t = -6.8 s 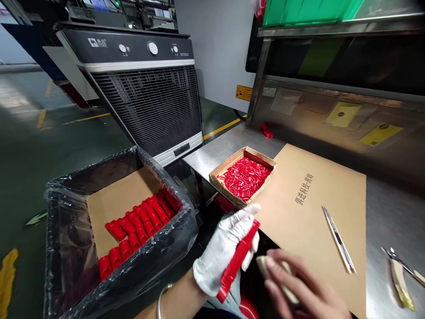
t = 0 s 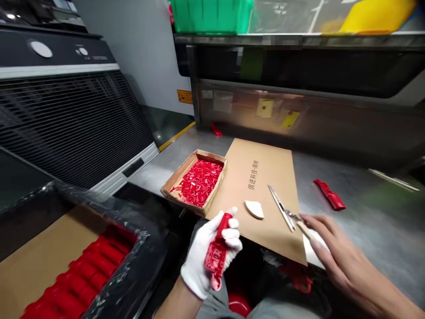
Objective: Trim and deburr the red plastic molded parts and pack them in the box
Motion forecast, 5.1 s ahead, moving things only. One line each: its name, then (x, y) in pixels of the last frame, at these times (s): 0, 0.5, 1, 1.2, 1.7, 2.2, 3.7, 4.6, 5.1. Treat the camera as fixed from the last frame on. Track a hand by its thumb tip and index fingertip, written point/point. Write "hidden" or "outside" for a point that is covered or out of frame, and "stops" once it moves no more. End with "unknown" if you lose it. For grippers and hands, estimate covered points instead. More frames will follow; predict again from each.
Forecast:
red plastic molded part: (218, 249) (223, 260) (226, 262) (226, 263) (224, 263) (222, 262) (216, 257) (180, 203) (218, 207)
red plastic molded part: (330, 195) (330, 195) (330, 195) (330, 195) (330, 195) (330, 195) (330, 195) (330, 195) (328, 186)
cream-handled cutting pliers: (305, 229) (246, 282) (245, 281) (245, 282) (242, 277) (231, 274) (221, 261) (242, 176) (330, 190)
left hand: (225, 215)/(234, 211) (226, 220)/(235, 214) (232, 223)/(235, 215) (233, 224)/(237, 220) (232, 223)/(237, 221) (228, 222)/(229, 222) (225, 217)/(226, 222) (184, 167)/(191, 173) (226, 170)/(231, 175)
right hand: (311, 239)/(301, 219) (266, 289)/(256, 261) (258, 285)/(250, 265) (254, 283)/(252, 272) (251, 282)/(251, 269) (246, 279)/(248, 272) (237, 267)/(244, 269) (247, 184)/(249, 175) (322, 191)/(331, 195)

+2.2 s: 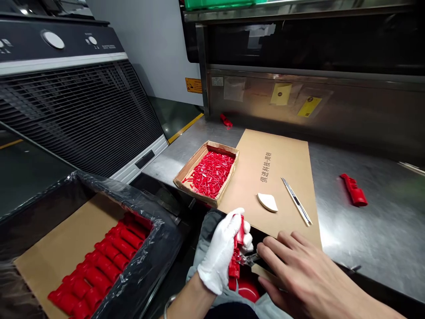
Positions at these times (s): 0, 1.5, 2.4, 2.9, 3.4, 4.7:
red plastic molded part: (236, 252) (231, 247) (195, 193) (235, 198) hidden (247, 189)
red plastic molded part: (354, 191) (354, 191) (354, 191) (352, 180) (341, 191) (279, 245)
cream-handled cutting pliers: (260, 267) (249, 253) (261, 166) (356, 184) (390, 194) (346, 230)
left hand: (244, 214)/(243, 214) (240, 208)/(241, 213) (200, 156)/(206, 163) (244, 160)/(248, 166) unknown
right hand: (264, 270)/(265, 264) (254, 258)/(261, 261) (262, 176)/(264, 166) (345, 186)/(354, 190) (347, 196)/(344, 189) (294, 233)/(287, 220)

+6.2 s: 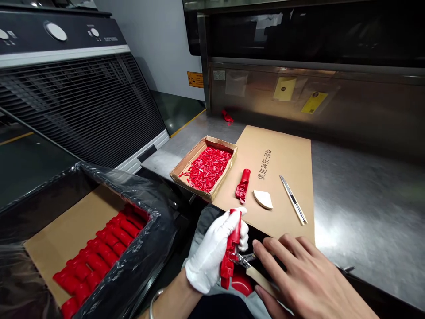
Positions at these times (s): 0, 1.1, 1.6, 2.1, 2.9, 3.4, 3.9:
red plastic molded part: (231, 248) (235, 260) (236, 248) (236, 246) (228, 239) (175, 204) hidden
cream-handled cutting pliers: (258, 273) (259, 271) (260, 264) (261, 262) (253, 253) (226, 217) (252, 177)
left hand: (240, 211)/(249, 211) (260, 225)/(255, 235) (252, 211)/(250, 220) (251, 209)/(254, 218) (238, 201)/(244, 207) (205, 170)/(210, 180) unknown
right hand: (262, 276)/(254, 244) (270, 272)/(258, 259) (263, 263)/(259, 247) (261, 265)/(268, 258) (255, 256)/(261, 254) (223, 224)/(229, 217) (251, 181)/(257, 182)

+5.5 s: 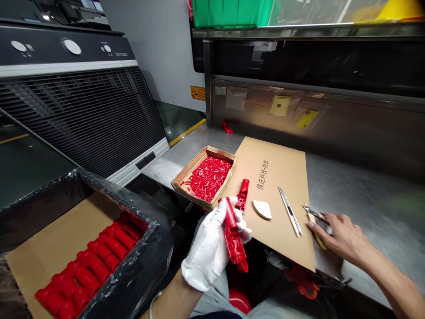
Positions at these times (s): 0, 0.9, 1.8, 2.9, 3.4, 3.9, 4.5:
red plastic molded part: (232, 235) (230, 255) (233, 257) (233, 250) (233, 252) (236, 251) (237, 253)
cream-handled cutting pliers: (317, 223) (268, 271) (260, 276) (261, 274) (260, 273) (256, 274) (261, 275)
left hand: (226, 202)/(237, 202) (234, 213)/(247, 213) (244, 218)/(251, 216) (240, 212)/(247, 211) (245, 216)/(251, 216) (249, 220)/(253, 224) (249, 218)/(254, 224)
right hand: (313, 220)/(321, 216) (275, 285)/(269, 255) (268, 284)/(258, 252) (264, 281)/(258, 247) (260, 281)/(255, 247) (261, 277)/(259, 259) (264, 277)/(260, 248)

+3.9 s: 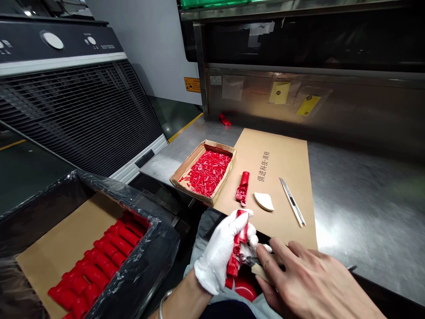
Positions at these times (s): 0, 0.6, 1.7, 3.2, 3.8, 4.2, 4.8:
red plastic molded part: (237, 245) (238, 247) (227, 241) (235, 237) (269, 243) (269, 247) (264, 245)
cream-handled cutting pliers: (259, 266) (264, 267) hidden (343, 221) stops
silver utility knife: (292, 202) (292, 202) (292, 202) (415, 252) (395, 283) (346, 268) (300, 255)
left hand: (249, 214)/(253, 217) (250, 212)/(254, 217) (234, 205)/(243, 206) (239, 217)/(238, 219) (275, 227)/(266, 224) (278, 240)/(271, 233) (265, 248)/(273, 244)
right hand: (264, 269)/(261, 252) (267, 269)/(261, 241) unknown

